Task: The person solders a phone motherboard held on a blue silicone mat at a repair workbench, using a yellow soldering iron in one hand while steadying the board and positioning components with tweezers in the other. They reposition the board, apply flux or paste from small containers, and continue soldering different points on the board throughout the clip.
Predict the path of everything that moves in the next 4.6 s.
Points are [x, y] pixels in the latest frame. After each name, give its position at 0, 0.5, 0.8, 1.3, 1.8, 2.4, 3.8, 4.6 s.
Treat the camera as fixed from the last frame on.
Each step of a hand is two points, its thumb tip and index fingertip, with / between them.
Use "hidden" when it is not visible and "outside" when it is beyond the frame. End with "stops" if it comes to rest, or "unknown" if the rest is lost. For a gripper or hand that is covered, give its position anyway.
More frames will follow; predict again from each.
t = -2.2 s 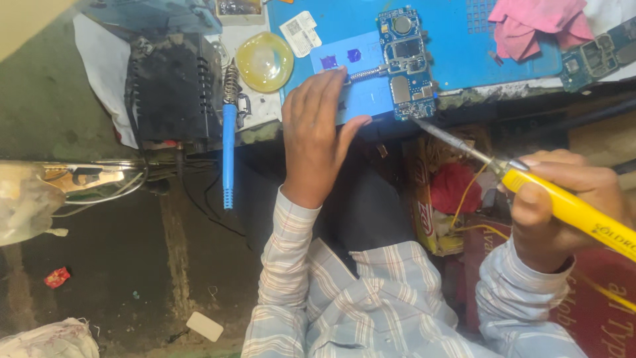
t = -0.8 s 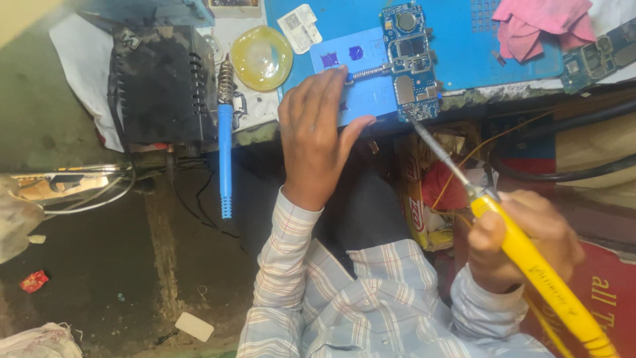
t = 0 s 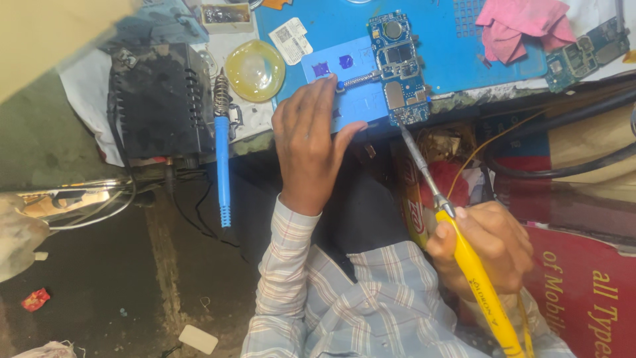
yellow soldering iron: [457, 241] [456, 245] [456, 248] [502, 242] [520, 217] [513, 222] [514, 227] [535, 202]
right hand: [438, 223]/[457, 214] [437, 227]/[458, 218] [438, 228]/[459, 219] [490, 237]/[512, 222] [489, 211]/[514, 188] [478, 217]/[504, 191] [473, 212]/[496, 191] [518, 197]/[530, 180]

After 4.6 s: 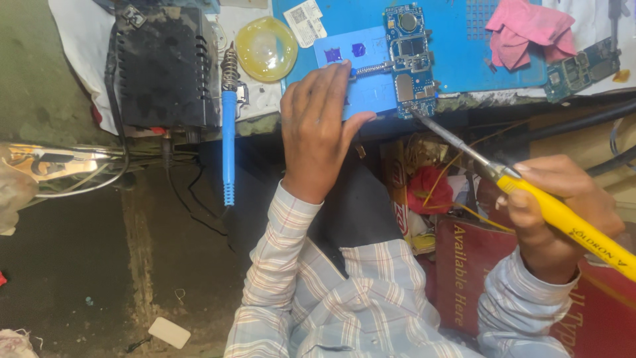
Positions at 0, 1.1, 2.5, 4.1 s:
yellow soldering iron: [532, 196] [472, 222] [504, 206] [417, 194]
left hand: [370, 115]/[343, 65] [365, 110]/[339, 59] [393, 131]/[375, 118] [424, 210]/[420, 197]
right hand: [516, 190]/[527, 175] [449, 215]/[469, 192] [505, 219]/[516, 199] outside

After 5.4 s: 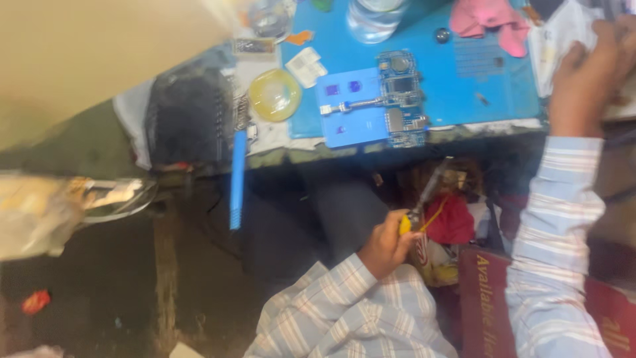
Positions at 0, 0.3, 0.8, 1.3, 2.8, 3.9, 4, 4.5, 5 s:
yellow soldering iron: [410, 219] [411, 215] [408, 214] [406, 214] [444, 232] [432, 204] [431, 204] [431, 202] [429, 199]
curved metal tweezers: hidden hidden hidden [584, 16] [545, 157] [423, 130] [424, 132] [425, 137] [428, 124]
left hand: [419, 232]/[411, 212] [418, 229]/[412, 214] [419, 223]/[414, 209] [414, 223]/[408, 209] [442, 237]/[448, 262] [446, 211]/[437, 247] [442, 212]/[434, 248] [441, 215]/[431, 243] [437, 208]/[431, 238]
right hand: [577, 41]/[592, 8] [582, 43]/[592, 23] unknown

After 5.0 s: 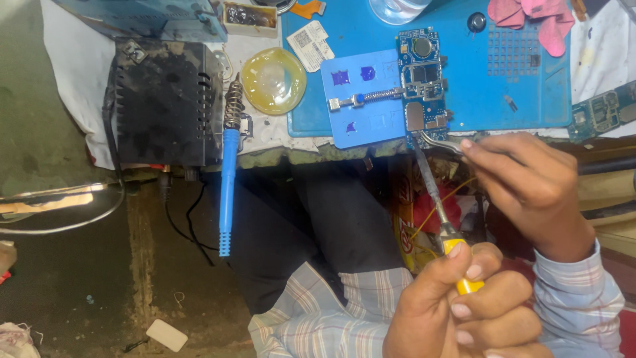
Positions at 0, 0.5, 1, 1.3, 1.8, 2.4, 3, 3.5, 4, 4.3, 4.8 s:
yellow soldering iron: [453, 247] [447, 244] [449, 231] [455, 230] [450, 229] stops
left hand: [460, 255]/[455, 299] [450, 249]/[448, 294] [458, 241]/[451, 281] [465, 234]/[456, 278] [461, 232]/[450, 278] [456, 233]/[450, 276] [456, 240]/[448, 279] [456, 239]/[448, 278] [458, 240]/[448, 278] [456, 241]/[449, 280] [453, 244]/[446, 279]
right hand: [475, 165]/[470, 146] [467, 167]/[461, 149] [459, 156]/[457, 139] [459, 155]/[460, 143] [462, 148]/[463, 134] [463, 146]/[464, 130] [460, 149]/[461, 133] [463, 150]/[464, 133] [462, 147]/[463, 130] stops

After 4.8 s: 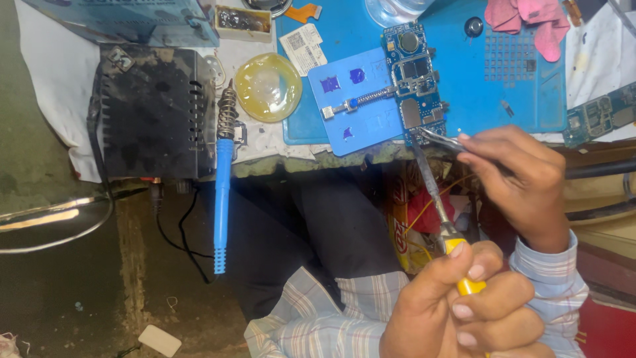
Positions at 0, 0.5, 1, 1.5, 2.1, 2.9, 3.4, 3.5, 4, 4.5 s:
yellow soldering iron: [453, 245] [448, 262] [444, 288] [442, 281] [450, 279] stops
curved metal tweezers: [451, 144] [452, 161] [444, 160] [445, 157] [446, 153] [447, 160] [449, 155] [445, 154] [446, 162] [442, 143]
left hand: [459, 261]/[454, 299] [460, 264]/[448, 312] [453, 269]/[439, 325] [455, 268]/[438, 322] [462, 270]/[447, 320] stops
right hand: [464, 155]/[467, 139] [457, 170]/[461, 152] [458, 174]/[459, 158] [463, 173]/[463, 161] [461, 164]/[462, 154] [460, 171]/[464, 160] [459, 163]/[462, 160] [458, 161]/[462, 158] [460, 173]/[463, 163] [449, 150]/[455, 148]

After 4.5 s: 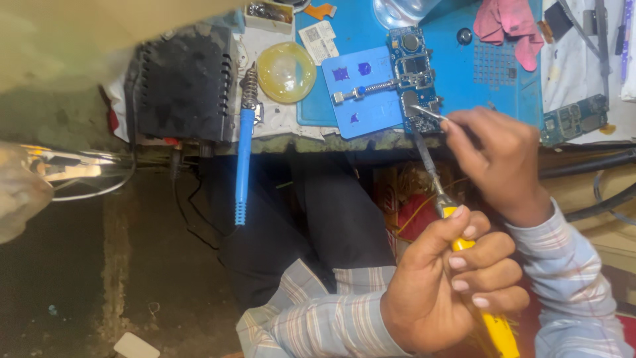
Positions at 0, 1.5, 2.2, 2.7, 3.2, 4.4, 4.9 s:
yellow soldering iron: [452, 219] [463, 219] [460, 220] [428, 231] [415, 242] [392, 124] [382, 109]
curved metal tweezers: [440, 118] [455, 132] [454, 138] [478, 124] [492, 118] [447, 144] [441, 141]
blue holder with clamped phone motherboard: [384, 86] [384, 86] [384, 86] [384, 86] [384, 86] [395, 95] [391, 90]
left hand: [464, 215]/[450, 253] [472, 209]/[462, 251] [469, 218]/[458, 256] [435, 233]/[435, 251] [416, 242]/[431, 257] [393, 141]/[384, 93] [384, 128]/[381, 90]
right hand: [446, 124]/[451, 122] [473, 139]/[467, 126] [450, 137]/[455, 140] [475, 130]/[479, 125] [489, 127]/[494, 118] [461, 159]/[463, 145] [449, 151]/[459, 148]

